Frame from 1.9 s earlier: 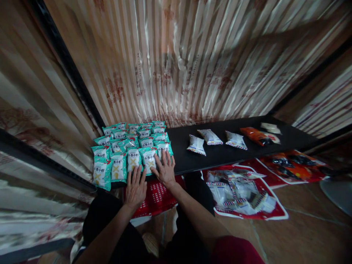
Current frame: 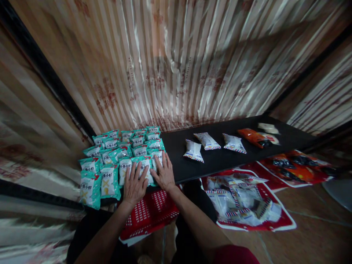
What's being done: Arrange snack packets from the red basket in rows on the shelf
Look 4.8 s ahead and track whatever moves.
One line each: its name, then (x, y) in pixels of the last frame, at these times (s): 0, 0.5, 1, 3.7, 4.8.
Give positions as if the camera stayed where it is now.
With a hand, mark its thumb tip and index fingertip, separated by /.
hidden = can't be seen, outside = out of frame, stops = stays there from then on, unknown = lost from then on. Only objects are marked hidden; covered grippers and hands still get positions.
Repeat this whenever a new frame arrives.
white snack packet with striped edges: (193, 150) (193, 150) (193, 150) (193, 150) (198, 156)
right hand: (152, 170)/(155, 156) (152, 170)/(156, 156) (151, 170)/(153, 157) (167, 172)/(168, 158) (207, 165)/(202, 156)

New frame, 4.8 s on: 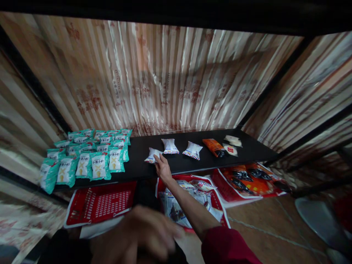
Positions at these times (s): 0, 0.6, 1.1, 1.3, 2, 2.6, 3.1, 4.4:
white snack packet with striped edges: (154, 155) (148, 162) (141, 166) (142, 169) (138, 177) (138, 175) (129, 171) (130, 169)
right hand: (157, 163)/(154, 155) (150, 174)/(148, 163) (145, 176)/(145, 167) (147, 175)/(149, 167) (136, 184)/(145, 166) (134, 177)/(145, 170) (119, 180)/(131, 170) (127, 178)/(132, 170)

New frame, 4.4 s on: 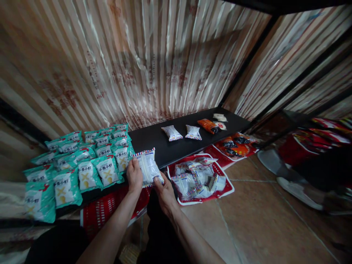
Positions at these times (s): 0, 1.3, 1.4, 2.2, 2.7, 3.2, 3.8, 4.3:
white snack packet with striped edges: (148, 167) (156, 156) (156, 156) (150, 149) (151, 148) (151, 140) (146, 133) (142, 128)
left hand: (134, 159)/(139, 160) (146, 159)/(145, 156) (147, 159)/(146, 156) (154, 153)/(148, 153) (152, 150)/(149, 149) (150, 145)/(146, 142) (147, 144)/(144, 139) (145, 138)/(144, 135)
right hand: (155, 177)/(153, 167) (159, 167)/(161, 157) (159, 168)/(161, 157) (157, 171)/(154, 159) (158, 152)/(154, 149) (154, 145)/(153, 143) (150, 139)/(149, 137) (147, 133)/(147, 130)

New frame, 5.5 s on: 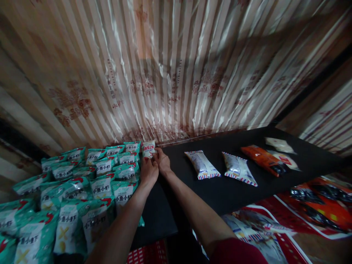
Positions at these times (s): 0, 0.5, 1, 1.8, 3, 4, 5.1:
left hand: (153, 162)/(153, 161) (154, 162)/(153, 160) (158, 165)/(156, 161) (180, 197)/(177, 186) outside unknown
right hand: (155, 154)/(155, 150) (154, 155)/(156, 147) (156, 161)/(156, 152) (178, 190)/(171, 179) outside outside outside

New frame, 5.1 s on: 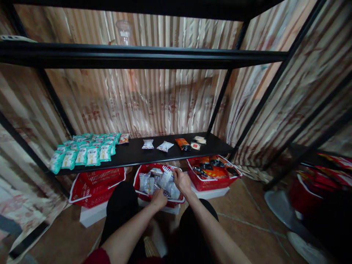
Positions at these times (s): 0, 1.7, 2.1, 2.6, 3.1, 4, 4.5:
white snack packet with striped edges: (166, 179) (159, 185) (156, 190) (159, 193) (155, 194) (143, 177) (142, 178)
left hand: (164, 197)/(166, 194) (153, 187)/(153, 184) (145, 196)/(145, 193) (141, 197)/(143, 197) (138, 205)/(139, 206) (134, 176)/(137, 175) (139, 178)/(140, 180)
right hand: (175, 172)/(174, 173) (167, 175)/(166, 178) (164, 179)/(163, 183) (169, 185)/(168, 189) (162, 184)/(161, 188) unknown

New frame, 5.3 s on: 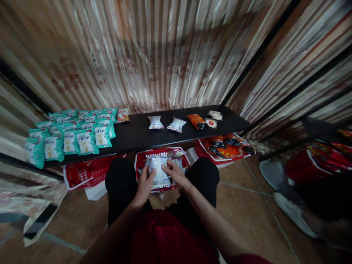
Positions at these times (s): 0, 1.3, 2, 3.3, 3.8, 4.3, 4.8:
white snack packet with striped edges: (159, 172) (148, 156) (142, 151) (145, 150) (144, 149) (139, 151) (132, 150)
right hand: (161, 167)/(159, 163) (153, 160)/(151, 159) (147, 154)/(147, 152) (147, 155)/(148, 150) (147, 158)/(146, 148) (145, 166)/(140, 152) (140, 167)/(131, 156)

